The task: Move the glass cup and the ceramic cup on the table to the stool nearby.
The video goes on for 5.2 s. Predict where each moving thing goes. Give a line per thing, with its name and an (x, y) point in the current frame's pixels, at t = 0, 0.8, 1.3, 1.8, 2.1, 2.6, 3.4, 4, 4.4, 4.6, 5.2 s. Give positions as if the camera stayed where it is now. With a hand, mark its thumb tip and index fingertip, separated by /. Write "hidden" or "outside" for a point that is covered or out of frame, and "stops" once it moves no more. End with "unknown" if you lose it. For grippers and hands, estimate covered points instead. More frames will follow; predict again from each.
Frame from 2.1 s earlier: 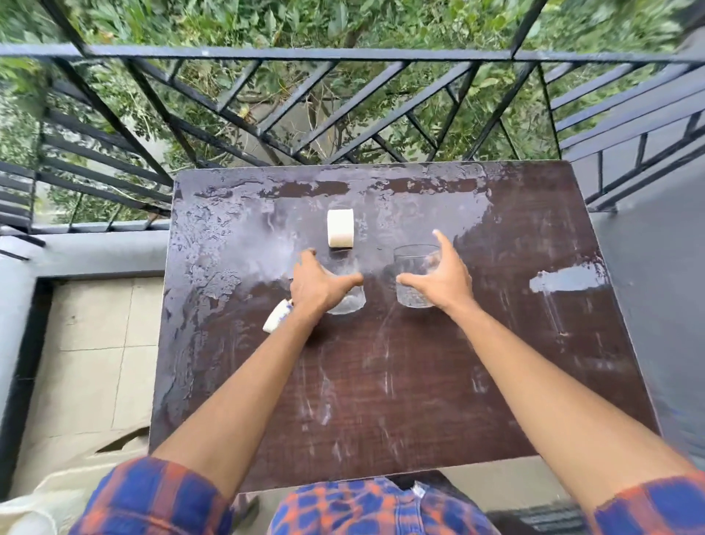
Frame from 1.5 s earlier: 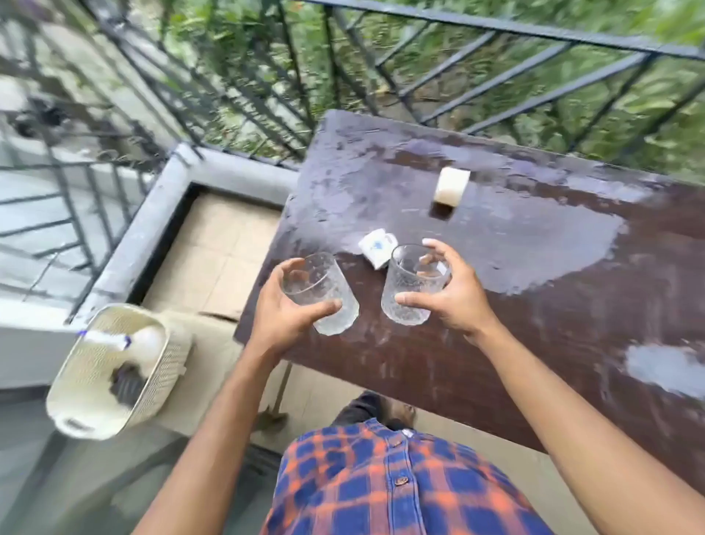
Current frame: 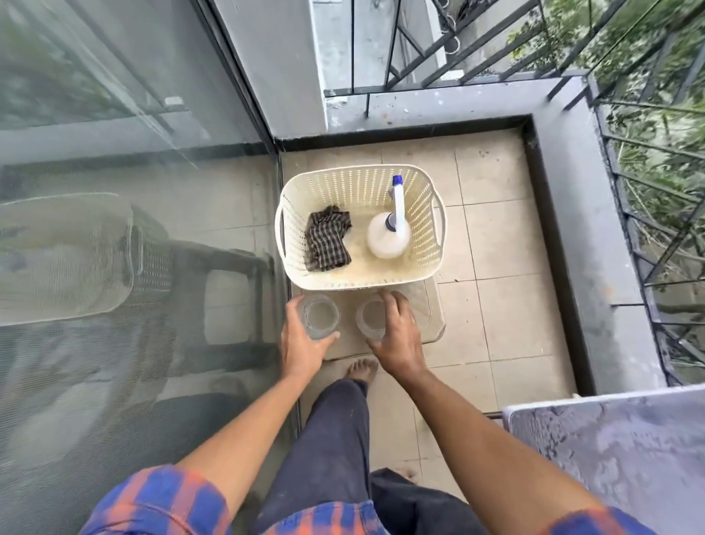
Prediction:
white ceramic cup with blue pattern: outside outside outside outside outside outside (372, 429) (356, 349) (355, 346) (351, 342) (348, 339)
cream ceramic cup: outside outside outside outside outside outside (472, 455) (416, 313) (413, 303) stops
left hand: (340, 334)/(303, 297) (340, 342)/(301, 297) (477, 408)/(483, 398) outside outside outside (394, 452)/(376, 416) (369, 359)/(349, 334) (368, 350)/(344, 333) (367, 348)/(338, 333) (367, 349)/(341, 340)
right hand: (372, 342)/(380, 295) (382, 342)/(405, 292) (544, 493)/(529, 469) outside outside outside (451, 492)/(477, 419) (409, 336)/(418, 293) (414, 323)/(418, 285) (408, 321)/(418, 283) (413, 322)/(427, 279)

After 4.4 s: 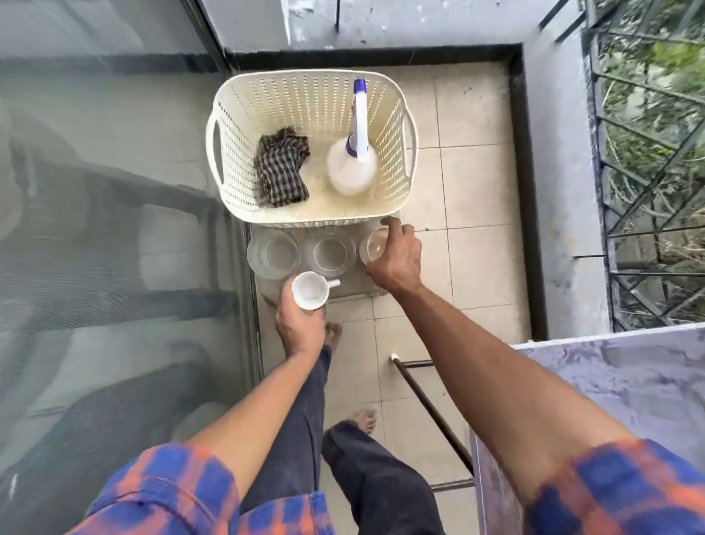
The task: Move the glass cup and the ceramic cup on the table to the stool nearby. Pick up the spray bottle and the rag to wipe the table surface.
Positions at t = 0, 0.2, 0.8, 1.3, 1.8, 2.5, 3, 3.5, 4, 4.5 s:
white spray bottle with blue nozzle: (352, 154) (352, 154) (352, 154) (352, 154) (352, 154) (352, 154) (352, 150) (353, 140) (469, 86) outside
dark checkered rag: (282, 168) (282, 168) (282, 168) (282, 168) (282, 168) (282, 168) (285, 150) (291, 165) (343, 82) (640, 346)
left hand: (326, 296)/(300, 278) (325, 294)/(293, 278) (325, 296)/(298, 286) (304, 325)/(290, 307) (364, 373)/(373, 364) (316, 213)/(315, 196) (308, 170)/(261, 147) (305, 170)/(276, 153) (358, 77)/(347, 66) (665, 372)/(652, 320)
right hand: (377, 267)/(384, 226) (370, 265)/(384, 223) (376, 266)/(394, 219) (393, 277)/(396, 262) (497, 423)/(495, 406) (428, 246)/(429, 212) (347, 171)/(360, 117) (332, 122)/(355, 99) outside/(503, 0) outside

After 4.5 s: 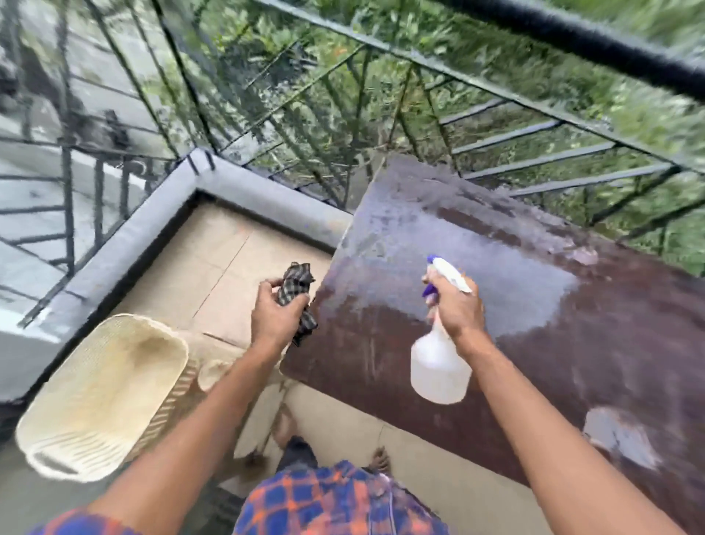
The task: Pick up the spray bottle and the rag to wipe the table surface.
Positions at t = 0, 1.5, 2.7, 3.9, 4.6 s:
white spray bottle with blue nozzle: (441, 347) (471, 251) (552, 308) (574, 344) (558, 355)
dark checkered rag: (296, 296) (395, 168) (523, 218) (524, 257) (448, 243)
left hand: (308, 295)/(288, 284) (404, 186)/(400, 167) (528, 233)/(534, 223) (538, 282)/(546, 265) (455, 260)/(455, 243)
right hand: (427, 270)/(422, 286) (449, 190)/(453, 201) (546, 246)/(543, 258) (570, 275)/(564, 288) (543, 287)/(536, 296)

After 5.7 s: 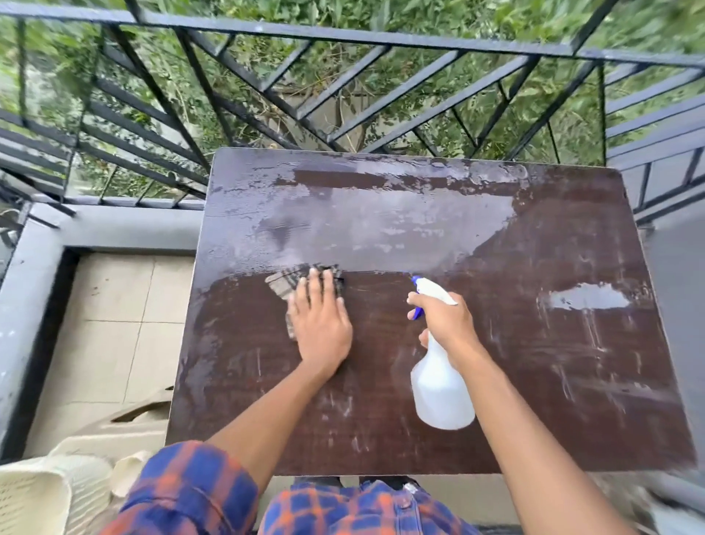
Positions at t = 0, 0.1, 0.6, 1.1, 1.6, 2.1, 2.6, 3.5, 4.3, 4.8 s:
white spray bottle with blue nozzle: (441, 370) (444, 383) (433, 410) (450, 423) (440, 434) (395, 419) (380, 425) (501, 446) (421, 509) outside
dark checkered rag: (305, 287) (347, 288) (386, 291) (405, 297) (383, 318) (271, 303) (202, 347) (407, 360) (298, 409) (191, 431)
left hand: (337, 301)/(324, 275) (375, 309)/(367, 280) (404, 323)/(405, 295) (421, 343)/(434, 304) (398, 362)/(410, 334) (284, 331)/(284, 298) (223, 367)/(203, 341) (436, 399)/(430, 362) (299, 451)/(309, 415) (211, 456)/(196, 425)
right hand: (412, 297)/(412, 303) (425, 305)/(422, 301) (418, 327)/(414, 329) (426, 339)/(423, 341) (418, 348)/(416, 343) (359, 344)/(359, 338) (337, 353)/(335, 337) (459, 368)/(456, 354) (380, 425)/(377, 411) (316, 452)/(316, 447)

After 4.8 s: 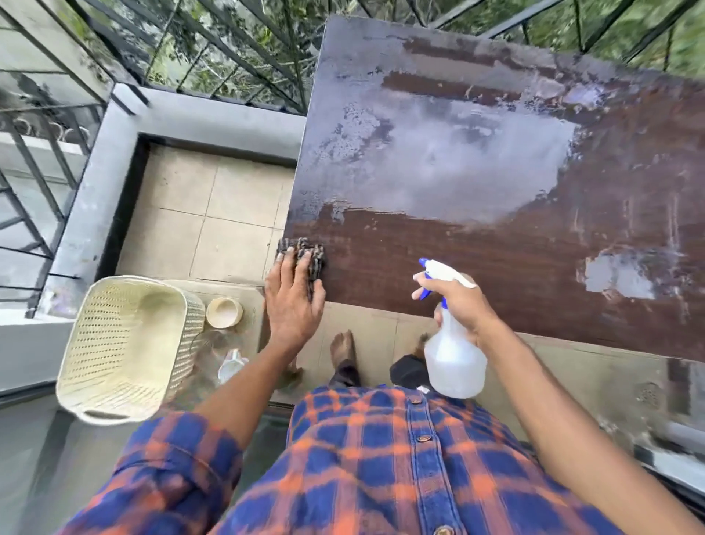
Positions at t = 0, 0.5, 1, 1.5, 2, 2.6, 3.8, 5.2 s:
white spray bottle with blue nozzle: (454, 344) (498, 360) (583, 378) (612, 377) (633, 384) (600, 317) (607, 199) (648, 353)
dark checkered rag: (301, 260) (339, 281) (481, 298) (520, 303) (500, 300) (502, 215) (543, 55) (514, 275)
left hand: (316, 283)/(305, 257) (388, 297)/(354, 270) (512, 333)/(504, 296) (536, 340)/(538, 309) (508, 332)/(504, 300) (517, 240)/(513, 212) (552, 63)/(548, 42) (540, 304)/(525, 276)
right hand: (420, 278)/(416, 279) (470, 292)/(464, 298) (570, 309)/(560, 300) (593, 308)/(581, 302) (611, 314)/(602, 310) (572, 250)/(572, 254) (585, 145)/(578, 155) (612, 292)/(605, 291)

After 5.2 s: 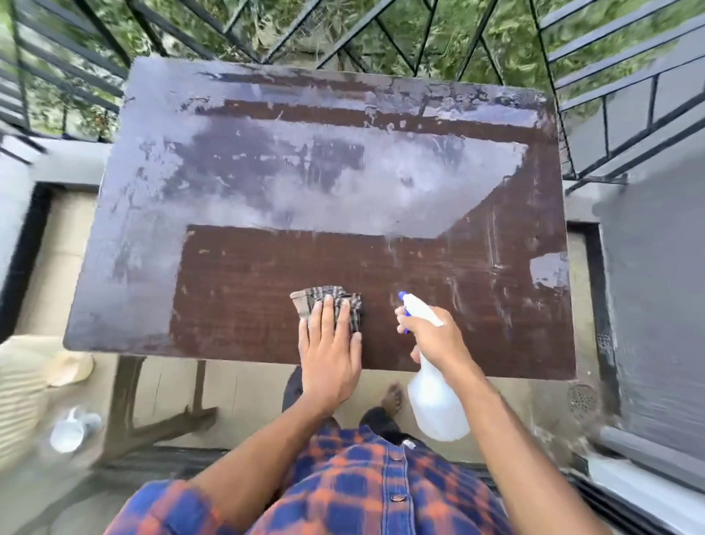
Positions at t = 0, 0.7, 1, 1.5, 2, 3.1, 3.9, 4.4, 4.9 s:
white spray bottle with blue nozzle: (434, 384) (568, 467) (563, 477) (491, 436) (574, 439) (634, 403) (582, 380) (605, 380) (623, 362)
dark checkered rag: (327, 307) (487, 334) (526, 344) (356, 333) (374, 304) (456, 292) (440, 244) (549, 283) (548, 244)
left hand: (354, 336)/(342, 307) (520, 376)/(508, 336) (526, 392)/(537, 363) (372, 363)/(365, 329) (410, 309)/(382, 292) (475, 310)/(460, 282) (464, 265)/(454, 235) (557, 320)/(559, 299) (564, 284)/(568, 257)
right hand: (404, 320)/(396, 319) (546, 385)/(537, 377) (548, 389)/(539, 390) (466, 366)/(459, 356) (533, 367)/(527, 369) (591, 346)/(585, 349) (545, 314)/(539, 318) (578, 311)/(573, 319) (592, 297)/(588, 302)

